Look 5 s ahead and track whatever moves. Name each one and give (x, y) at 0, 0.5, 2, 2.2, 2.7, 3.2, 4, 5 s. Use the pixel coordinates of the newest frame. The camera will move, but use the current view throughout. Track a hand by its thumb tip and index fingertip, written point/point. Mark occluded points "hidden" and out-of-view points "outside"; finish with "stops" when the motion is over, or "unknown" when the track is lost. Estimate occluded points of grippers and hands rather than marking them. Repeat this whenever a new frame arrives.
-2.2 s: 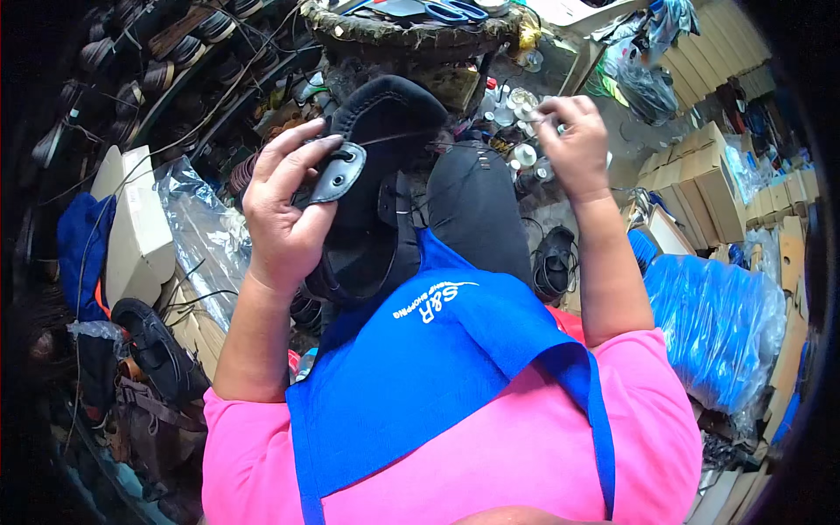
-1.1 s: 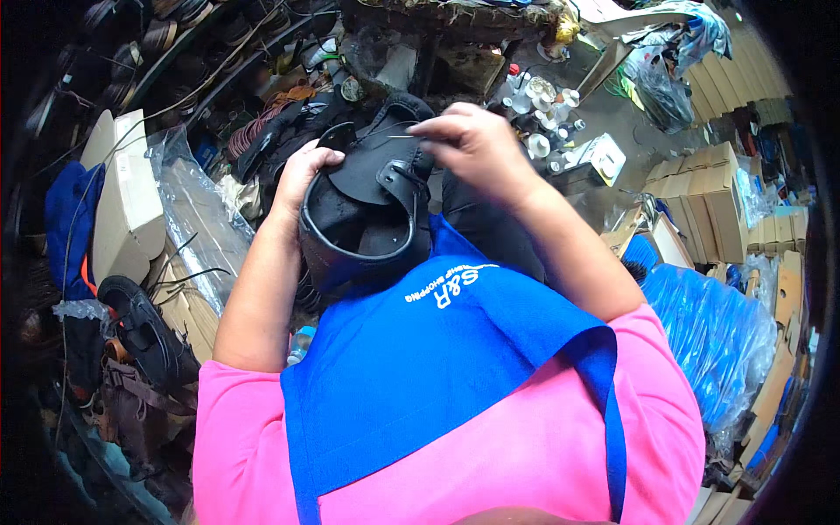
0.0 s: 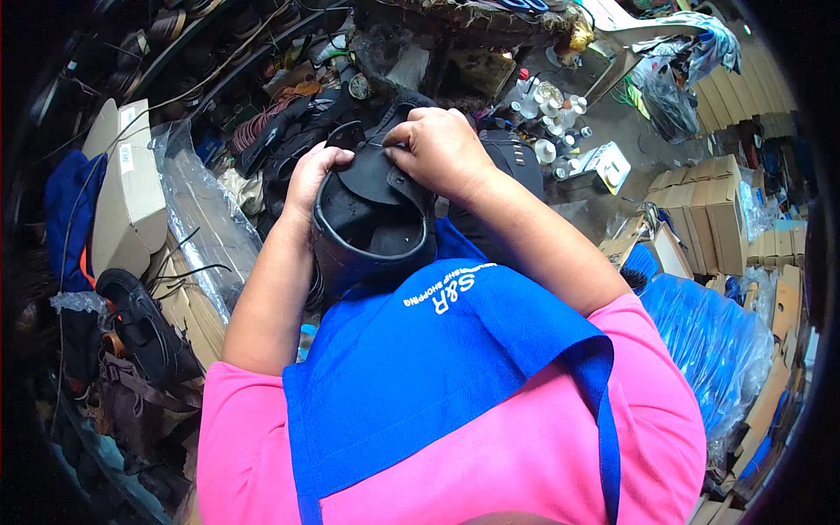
left hand: (343, 153)/(351, 149) (345, 154)/(351, 147) (371, 151)/(373, 140) (369, 149)/(375, 138) (366, 144)/(372, 137) (370, 146)/(376, 137) (359, 139)/(364, 138) (362, 140)/(367, 138)
right hand: (395, 156)/(393, 145) (390, 154)/(390, 150) (403, 150)/(398, 152) (405, 142)/(402, 146) (409, 139)/(398, 139) (401, 141)/(395, 134) (399, 143)/(397, 137) (394, 145)/(380, 133)

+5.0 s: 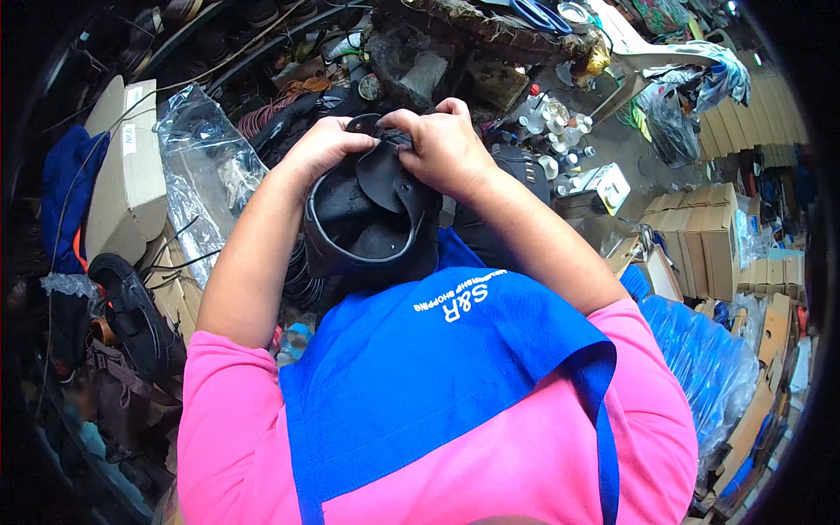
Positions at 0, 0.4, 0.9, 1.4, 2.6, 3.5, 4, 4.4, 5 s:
black leather shoe upper: (370, 199) (379, 201) (374, 192) (373, 192) (422, 190) (425, 202) stops
left hand: (374, 143)/(378, 142) (378, 155)/(384, 147) (379, 143)/(384, 140) (381, 147)/(384, 143) (393, 186)/(408, 160) (394, 210)/(415, 179) (387, 204)/(407, 172) stops
right hand: (405, 151)/(392, 138) (417, 157)/(406, 154) (421, 146)/(412, 145) (427, 144)/(408, 138) (449, 171)/(441, 158) (442, 174)/(435, 161) (452, 172)/(440, 159) (446, 175)/(436, 162) (444, 177)/(435, 162)

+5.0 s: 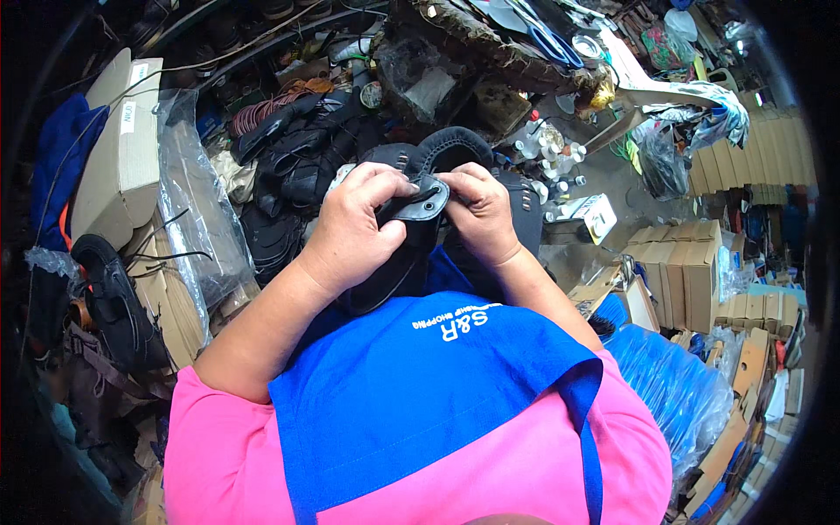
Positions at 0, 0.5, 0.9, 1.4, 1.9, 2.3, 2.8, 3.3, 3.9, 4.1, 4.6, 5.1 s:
black leather shoe upper: (417, 220) (416, 218) (414, 216) (419, 218) (406, 212) (388, 211) (382, 210) (379, 203) (385, 210) (411, 214) (411, 215) (435, 188)
left hand: (386, 222)/(407, 194) (396, 218)/(409, 192) (390, 211)/(407, 184) (389, 212)/(404, 184) (390, 181)/(394, 150) (389, 160)/(397, 157) (397, 164)/(401, 153) (395, 157)/(400, 150) (394, 168)/(389, 160) (402, 177)/(396, 171) (396, 171)/(390, 169) (404, 183)/(428, 154)
right hand: (441, 197)/(434, 181) (437, 195)/(433, 182) (434, 195)/(436, 181) (435, 192)/(437, 183) (429, 180)/(431, 168) (420, 170)/(417, 161) (426, 168)/(412, 159) (432, 164)/(418, 156) (428, 167)/(419, 162) (419, 163)/(419, 156) (427, 168)/(422, 159) (455, 166)/(451, 149)

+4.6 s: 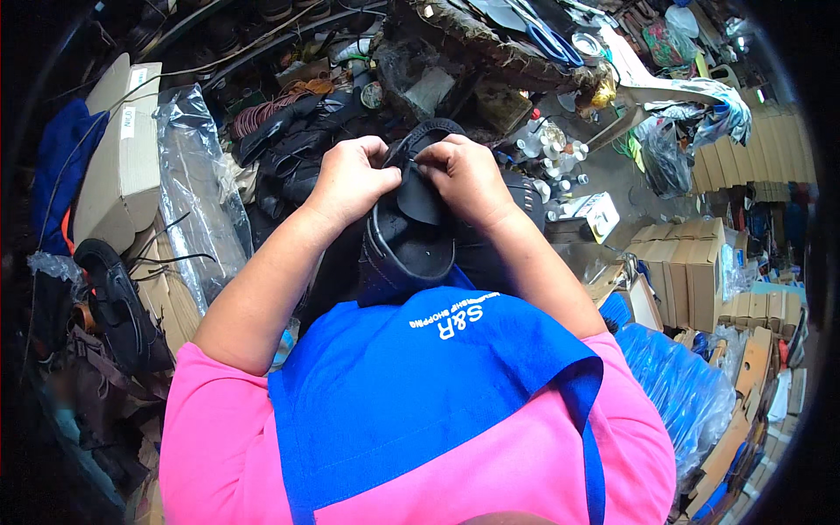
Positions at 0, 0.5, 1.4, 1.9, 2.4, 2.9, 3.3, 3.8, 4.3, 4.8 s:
black leather shoe upper: (411, 217) (433, 190) (450, 194) (454, 191) (442, 191) (438, 193) (435, 204) (490, 215) (480, 220) (481, 221)
needle with black cord: hidden hidden hidden hidden hidden hidden (538, 204) (526, 221) (518, 224) hidden
left hand: (395, 173)/(390, 170) (402, 185)/(425, 156) (410, 212)/(439, 176) (421, 212)/(444, 186) (403, 199)/(430, 170) (408, 197)/(431, 172) (400, 161)/(445, 159) (483, 205)/(513, 198) (509, 209)/(498, 162) (512, 200)/(490, 190)
right hand: (426, 169)/(422, 160) (454, 168)/(450, 151) (462, 191)/(452, 171) (467, 189)/(454, 171) (466, 186)/(466, 176) (447, 170)/(449, 162) (555, 233)/(546, 210) (534, 228)/(533, 217) (536, 235)/(532, 231) (525, 235)/(523, 231)

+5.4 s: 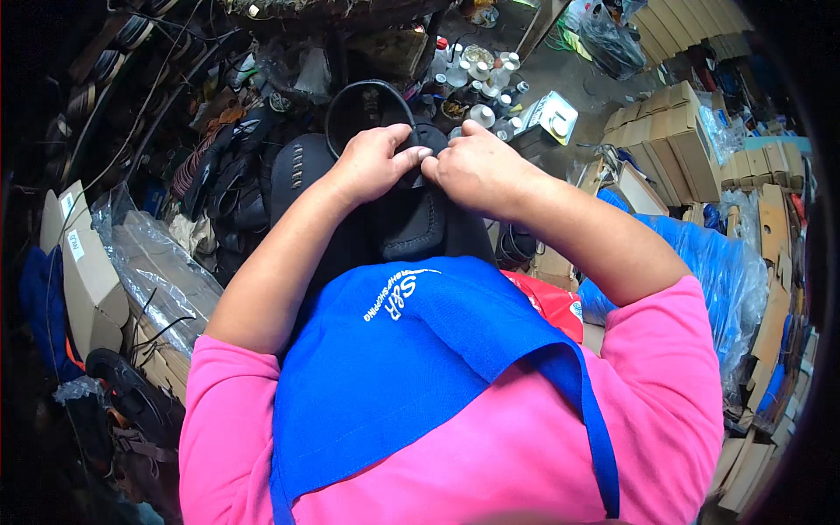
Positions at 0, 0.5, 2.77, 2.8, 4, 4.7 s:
black leather shoe upper: (404, 181) (400, 182) (386, 160) (385, 159) (348, 190) (285, 179)
needle with black cord: hidden (458, 178) (522, 164) (540, 169) (359, 122) (311, 113)
left hand: (424, 155)/(405, 151) (432, 158)/(408, 152) (407, 156)/(409, 151) (406, 156)/(407, 151) (348, 137)/(356, 140) (274, 126)/(278, 136)
right hand: (450, 179)/(449, 179) (496, 190)/(490, 188) (526, 168)/(541, 174) (543, 169)/(559, 176) (378, 135)/(376, 119) (322, 100)/(317, 87)

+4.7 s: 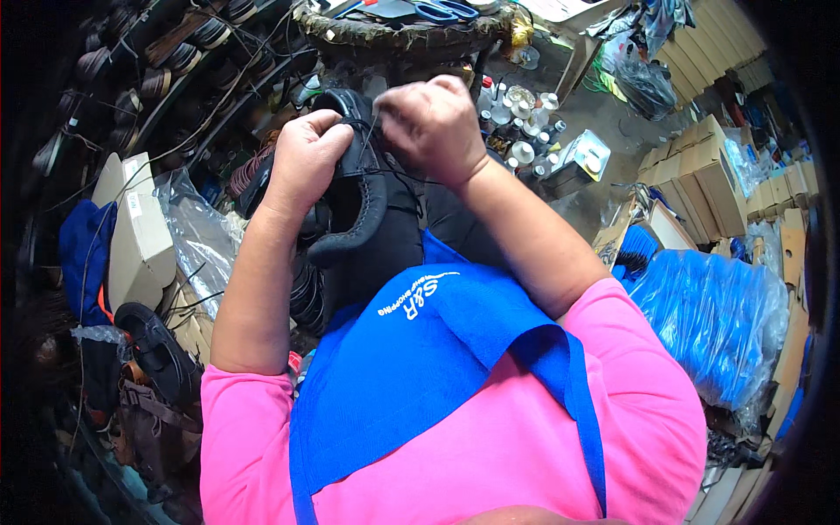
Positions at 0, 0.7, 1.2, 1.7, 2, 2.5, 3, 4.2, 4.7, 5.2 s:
black leather shoe upper: (349, 177) (329, 180) (319, 177) (399, 161) (435, 171) (436, 172) (431, 171) (447, 171) (447, 170) (439, 166)
needle with black cord: (378, 125) (416, 195) (505, 200) (603, 144) (656, 191) (476, 169) (456, 177) hidden hidden hidden
left hand: (346, 132)/(348, 140) (337, 140)/(323, 159) (315, 178)/(316, 157) (411, 160)/(402, 126) (433, 167)/(412, 129) (424, 173)/(415, 160) (426, 179)/(418, 169) (447, 168)/(467, 157) (450, 168)/(466, 157) (429, 178)/(432, 165)
right hand: (387, 115)/(384, 104) (427, 175)/(420, 207) (517, 224)/(517, 208) (605, 141)/(601, 140) (684, 183)/(680, 180) (491, 169)/(488, 162) (473, 178)/(468, 173) (481, 181)/(475, 174) (477, 182)/(477, 175) (444, 190)/(434, 133)

